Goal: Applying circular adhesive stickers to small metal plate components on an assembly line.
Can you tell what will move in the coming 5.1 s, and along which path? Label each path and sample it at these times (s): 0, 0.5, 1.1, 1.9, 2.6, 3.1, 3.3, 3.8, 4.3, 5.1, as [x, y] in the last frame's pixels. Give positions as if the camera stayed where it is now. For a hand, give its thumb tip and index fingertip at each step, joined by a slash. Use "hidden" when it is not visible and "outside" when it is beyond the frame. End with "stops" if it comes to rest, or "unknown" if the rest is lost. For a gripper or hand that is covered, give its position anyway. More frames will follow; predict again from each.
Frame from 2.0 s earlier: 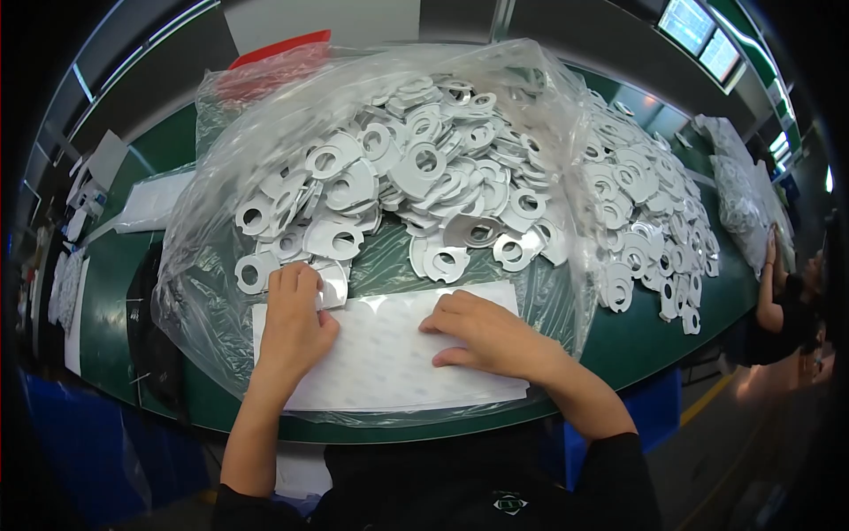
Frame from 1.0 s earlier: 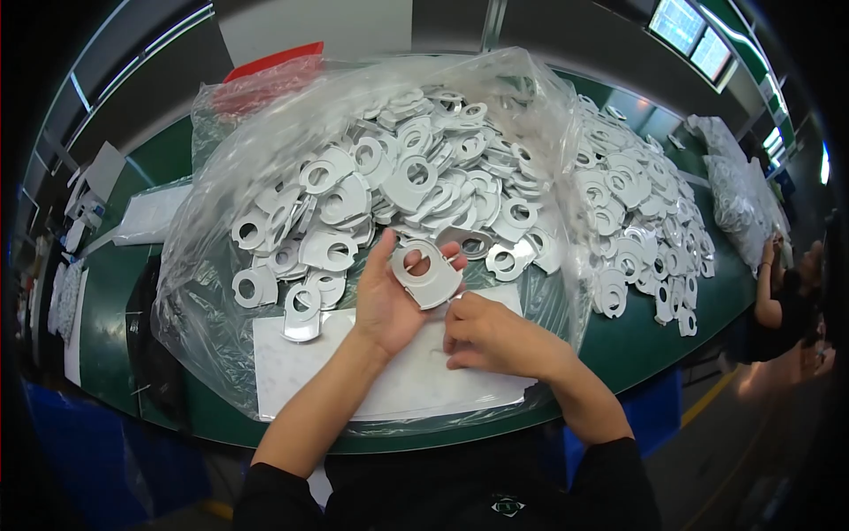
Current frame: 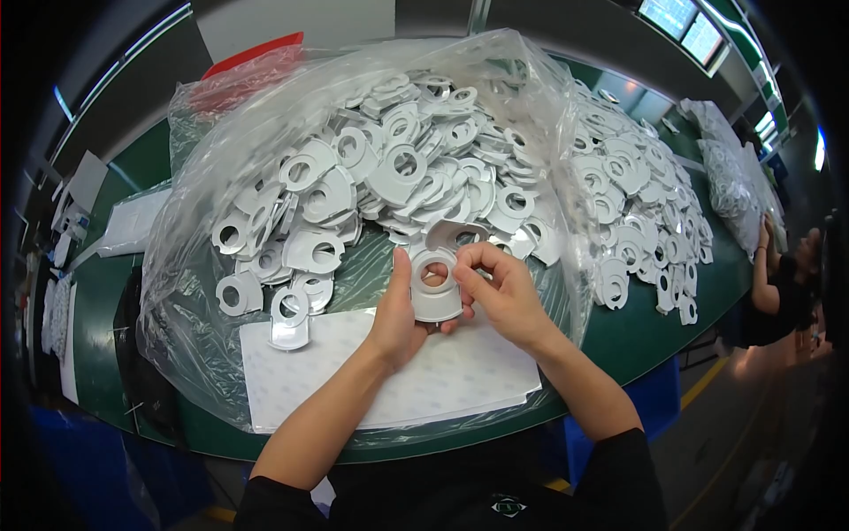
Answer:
white metal plate with round hole: [435, 285] [435, 286] [434, 286] [435, 286] [445, 295] [440, 294] [442, 296] [628, 161] hidden hidden
white metal plate with round hole: [289, 317] [289, 317] [289, 317] [289, 317] [289, 317] [289, 317] [289, 317] [289, 317] [276, 307] [444, 276]
left hand: [393, 245]/[460, 270] [392, 246]/[459, 269] [390, 247]/[457, 270] [385, 248]/[460, 266] [398, 258]/[467, 288] [388, 249]/[459, 285] [391, 248]/[459, 288] [427, 311]/[404, 265] [295, 319]/[260, 286] [410, 246]/[458, 256]
right hand: [456, 272]/[455, 272] [456, 271]/[455, 271] [453, 275]/[454, 277] [458, 272]/[453, 258] [441, 272]/[466, 276] [461, 278]/[467, 276] [463, 269]/[469, 272] [629, 195]/[615, 187] [462, 387]/[458, 363] [465, 391]/[472, 384]

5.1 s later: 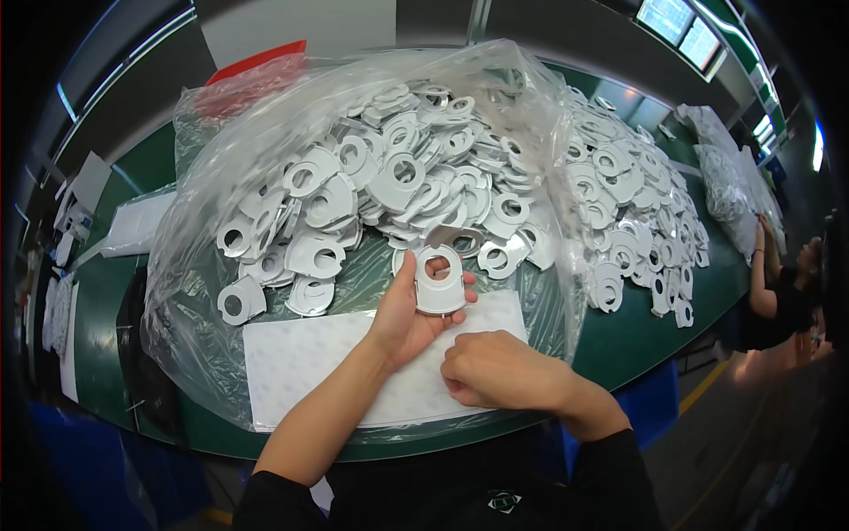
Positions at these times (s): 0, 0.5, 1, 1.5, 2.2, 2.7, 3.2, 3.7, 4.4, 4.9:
white metal plate with round hole: [439, 280] [442, 285] [442, 287] [442, 288] [440, 288] [442, 289] [445, 292] [453, 298] stops
clear ring sticker: hidden [456, 254] [442, 271] [440, 272] [438, 274] [438, 274] [444, 278] [452, 284] stops
left hand: [406, 251]/[454, 260] [408, 253]/[464, 272] [404, 251]/[464, 275] [405, 252]/[464, 277] [403, 253]/[462, 275] [442, 271]/[460, 280] [450, 282]/[457, 286] [443, 273]/[476, 295] [390, 248]/[464, 290] [397, 251]/[461, 296]
right hand: [461, 392]/[468, 384] [477, 264]/[482, 266] [461, 277]/[462, 278] unknown

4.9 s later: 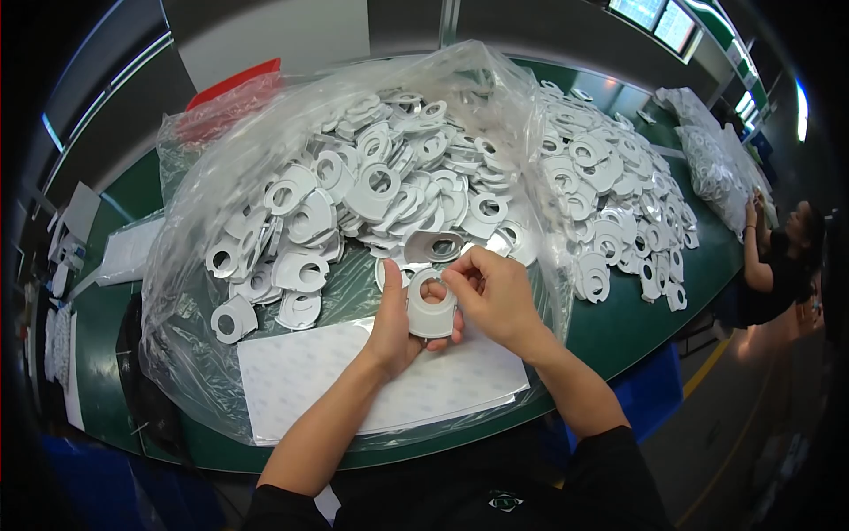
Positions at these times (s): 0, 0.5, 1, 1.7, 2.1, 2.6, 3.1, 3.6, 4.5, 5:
white metal plate with round hole: [431, 304] [428, 302] [574, 123] hidden hidden hidden hidden hidden hidden hidden
white metal plate with round hole: [434, 247] [434, 247] [434, 247] [442, 306] [385, 264] [384, 265] [400, 272] [413, 286] stops
clear ring sticker: hidden hidden hidden hidden hidden hidden [416, 323] [412, 267] stops
left hand: [380, 259]/[446, 299] [374, 257]/[444, 294] [384, 257]/[444, 286] [393, 256]/[456, 273] [342, 255]/[385, 240] [344, 255]/[385, 242] [354, 257]/[410, 242] [365, 255]/[435, 266] [362, 254]/[436, 267] [415, 273]/[428, 270]
right hand: [445, 280]/[450, 279] [462, 242]/[451, 274] [563, 191]/[546, 183] [446, 273]/[436, 264] [426, 334]/[432, 311] [427, 339]/[432, 320] [437, 321]/[441, 316] [436, 270]/[441, 265] stops

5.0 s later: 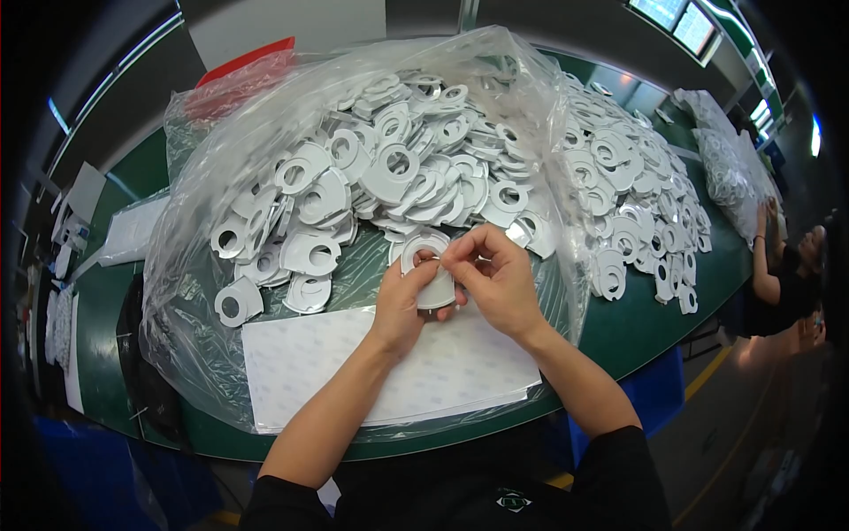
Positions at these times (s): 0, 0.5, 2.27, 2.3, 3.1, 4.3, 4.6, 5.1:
white metal plate with round hole: [430, 273] [431, 276] [439, 285] [439, 284] [579, 154] hidden hidden hidden
clear ring sticker: [426, 256] [428, 259] [441, 270] [441, 269] hidden hidden hidden hidden
left hand: [432, 260]/[445, 258] [433, 264]/[440, 244] [384, 241]/[445, 236] [384, 240]/[444, 237] [420, 262]/[444, 233] [423, 446]/[432, 425] [425, 439]/[433, 422] [450, 403]/[454, 388]
right hand: [449, 263]/[458, 258] [469, 249]/[469, 235] [460, 262]/[467, 264] [459, 261]/[467, 264] [599, 183]/[590, 181] [446, 260]/[465, 265] [448, 251]/[468, 258] [494, 284]/[502, 297]

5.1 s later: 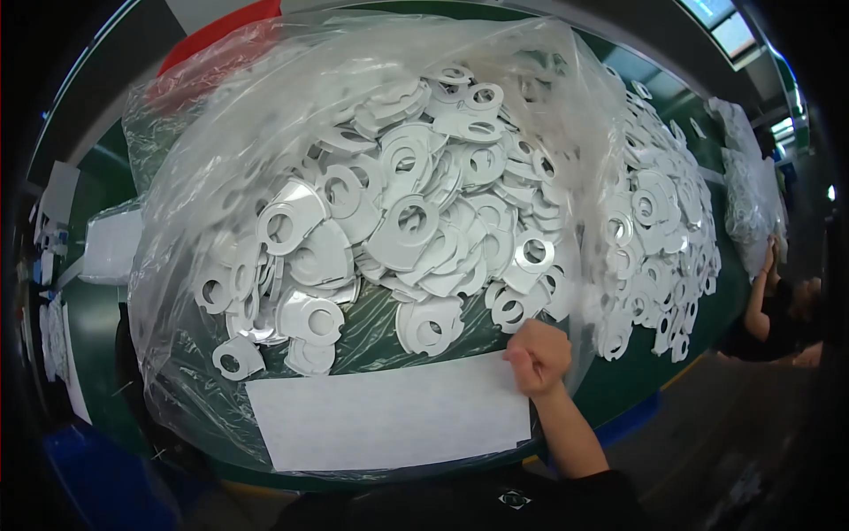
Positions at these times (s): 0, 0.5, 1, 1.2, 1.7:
left hand: [442, 388]/[446, 372] [432, 417]/[435, 400] [243, 422]/[219, 389] [276, 418]/[243, 387] [289, 426]/[280, 395]
right hand: [507, 345]/[512, 356] [503, 315]/[512, 322] [525, 355]/[532, 322] [516, 403]/[538, 353] [518, 379]/[542, 327]

